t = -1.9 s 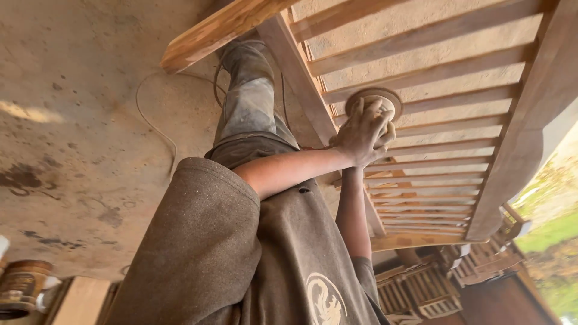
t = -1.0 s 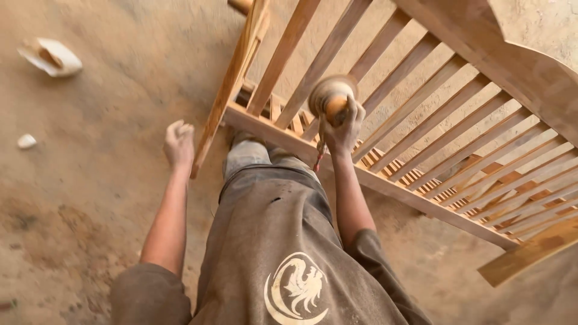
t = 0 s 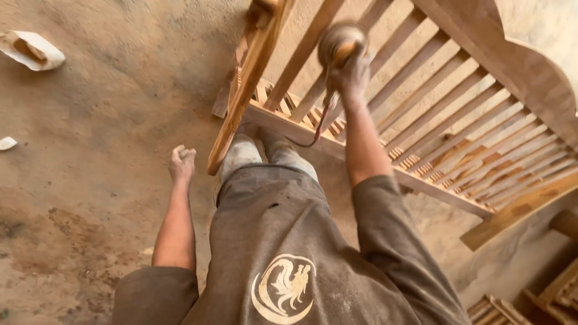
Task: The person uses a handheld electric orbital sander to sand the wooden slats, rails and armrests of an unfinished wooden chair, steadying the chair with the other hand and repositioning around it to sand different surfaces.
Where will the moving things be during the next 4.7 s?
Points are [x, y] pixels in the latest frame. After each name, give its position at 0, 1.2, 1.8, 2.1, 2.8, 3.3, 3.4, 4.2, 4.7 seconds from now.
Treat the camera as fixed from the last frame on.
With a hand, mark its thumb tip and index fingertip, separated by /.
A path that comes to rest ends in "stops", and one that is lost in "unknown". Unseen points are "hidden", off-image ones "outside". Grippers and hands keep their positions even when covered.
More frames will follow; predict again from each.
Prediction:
orange corded orbital sander: [342, 50] [337, 47] [330, 55] [305, 94] [322, 70] [330, 47] [361, 13] [318, 78] [313, 84]
left hand: [196, 142]/[183, 137] [219, 201]/[204, 200] [213, 193]/[195, 190] [223, 201]/[204, 201] [224, 188]/[208, 186] [224, 186]/[206, 185] [229, 188]/[211, 187] [229, 188]/[209, 185] [243, 200]/[223, 199]
right hand: [334, 60]/[365, 32] [325, 58]/[356, 26] [314, 72]/[336, 42] [299, 103]/[309, 74] [318, 88]/[329, 58] [324, 60]/[345, 27] [349, 31]/outside [323, 92]/[316, 72] [323, 99]/[301, 84]

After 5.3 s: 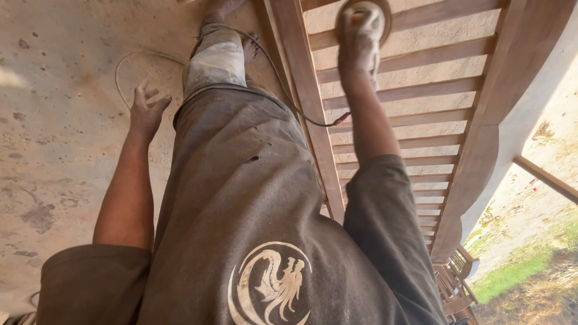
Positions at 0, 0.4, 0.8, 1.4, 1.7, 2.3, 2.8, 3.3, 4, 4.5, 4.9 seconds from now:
orange corded orbital sander: [363, 22] [374, 19] [346, 30] [333, 45] [366, 41] [338, 38] [336, 32] [353, 51] [329, 15] [341, 29] [394, 23]
left hand: [175, 87]/[145, 66] [152, 90]/[124, 73] [167, 86]/[139, 65] [156, 70]/[130, 46] [165, 65]/[141, 40] [151, 68]/[128, 45] [160, 77]/[135, 53] [172, 69]/[147, 40] [223, 23]/outside [373, 55]/[332, 26] [422, 56]/[384, 11]
right hand: [358, 38]/outside [366, 43]/outside [338, 49]/[334, 13] [335, 61]/[333, 31] [350, 58]/[360, 26] [332, 51]/[335, 20] [327, 48]/[330, 18] [342, 50]/[363, 32] [321, 27]/outside [338, 53]/[337, 23] [386, 56]/[386, 28]

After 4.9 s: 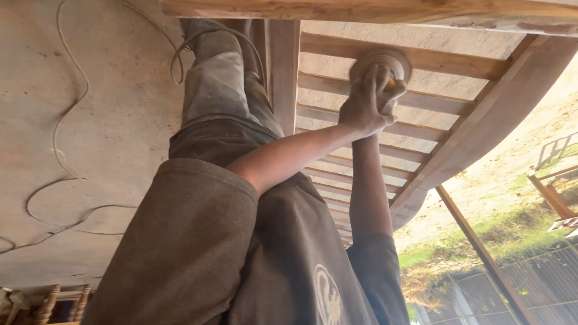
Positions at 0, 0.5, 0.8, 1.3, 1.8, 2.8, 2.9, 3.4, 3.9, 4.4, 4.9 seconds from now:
orange corded orbital sander: [381, 75] [336, 50] [357, 60] [356, 67] [391, 60] [366, 69] [388, 78] [352, 61] [348, 47] [352, 57] [345, 57]
left hand: [394, 119]/[375, 64] [356, 89]/[325, 39] [372, 103]/[348, 52] [372, 101]/[340, 57] [407, 99]/[380, 47] [379, 100]/[346, 57] [398, 112]/[372, 65] [366, 93]/[334, 53] [360, 72]/[331, 35] [365, 87]/[331, 50] [358, 87]/[325, 51]
right hand: [364, 98]/[373, 73] [329, 76]/[334, 48] [349, 84]/[355, 58] [351, 90]/[360, 68] [380, 81]/[384, 58] [355, 89]/[365, 73] [369, 95]/[370, 79] [350, 78]/[369, 73] [346, 59]/[344, 56] [348, 82]/[358, 60] [337, 82]/[354, 58]

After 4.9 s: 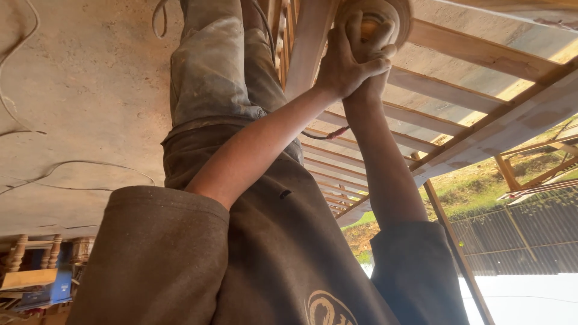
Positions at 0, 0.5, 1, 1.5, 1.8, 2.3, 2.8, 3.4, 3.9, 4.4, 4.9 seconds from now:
orange corded orbital sander: [372, 25] [370, 23] [420, 43] [382, 31] [388, 43] [368, 21] [368, 31] [421, 54] [461, 60] [354, 31] [379, 36]
left hand: [385, 67]/[351, 15] [384, 62]/[349, 11] [427, 87]/[406, 23] [395, 72]/[359, 18] [399, 84]/[368, 32] [385, 59]/[346, 8] [383, 77]/[355, 23] [423, 106]/[411, 45] [455, 112]/[455, 52] [365, 82]/[355, 22] [374, 85]/[405, 39]
right hand: [355, 53]/[380, 26] [357, 49]/[383, 30] [400, 56]/[421, 52] [365, 50]/[395, 35] [372, 64]/[403, 49] [354, 42]/[381, 24] [351, 55]/[373, 42] [397, 73]/[421, 61] [431, 76]/[452, 52] [332, 54]/[353, 29] [345, 43]/[371, 31]

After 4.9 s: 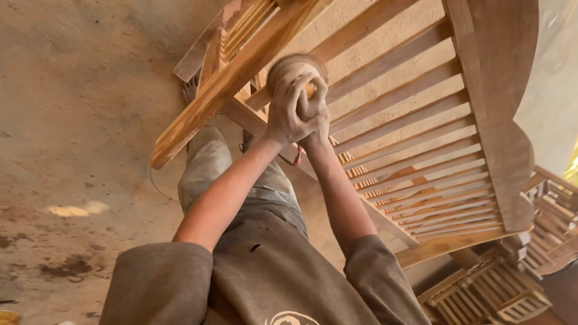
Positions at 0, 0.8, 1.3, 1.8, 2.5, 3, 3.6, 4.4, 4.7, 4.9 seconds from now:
orange corded orbital sander: [299, 84] [305, 64] [300, 66] [300, 74] [321, 53] [317, 59] [310, 66] [337, 38] [347, 35] [351, 28]
left hand: [324, 113]/[308, 73] [309, 78]/[312, 60] [303, 80]/[306, 69] [308, 83]/[310, 80] [327, 65]/[326, 65] [327, 66]/[326, 67] [324, 69]/[321, 71] [345, 31]/[343, 35] [361, 24]/[357, 31] [360, 22]/[356, 28]
right hand: [292, 104]/[296, 84] [280, 89]/[287, 72] [276, 89]/[281, 73] [279, 93]/[282, 78] [298, 80]/[303, 65] [297, 76]/[307, 61] [287, 90]/[298, 74] [315, 63]/[326, 38] [320, 61]/[334, 35] [323, 54]/[337, 32]

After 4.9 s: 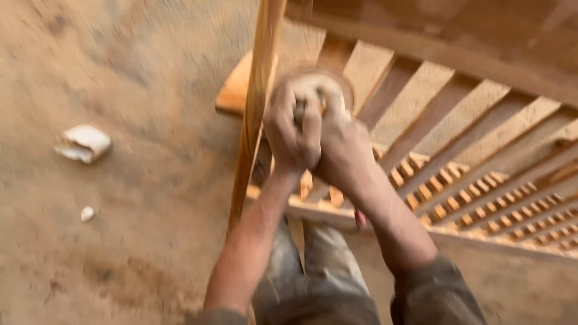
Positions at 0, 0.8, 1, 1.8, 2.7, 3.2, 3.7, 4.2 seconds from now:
orange corded orbital sander: [312, 101] [308, 106] [301, 132] [319, 87] [329, 81] [298, 141] [313, 102] [316, 95]
left hand: [308, 99]/[312, 102] [296, 119]/[298, 120] [302, 130]/[304, 133] [308, 97]/[311, 99] [332, 92]/[339, 93] [292, 148]/[299, 149] [306, 109]/[315, 112] [312, 110]/[319, 114]
right hand: [301, 134]/[305, 108] [303, 146]/[303, 126] [303, 154]/[302, 127] [308, 125]/[312, 91] [322, 116]/[335, 82] [296, 166]/[292, 139] [314, 123]/[317, 103] [316, 129]/[323, 113]

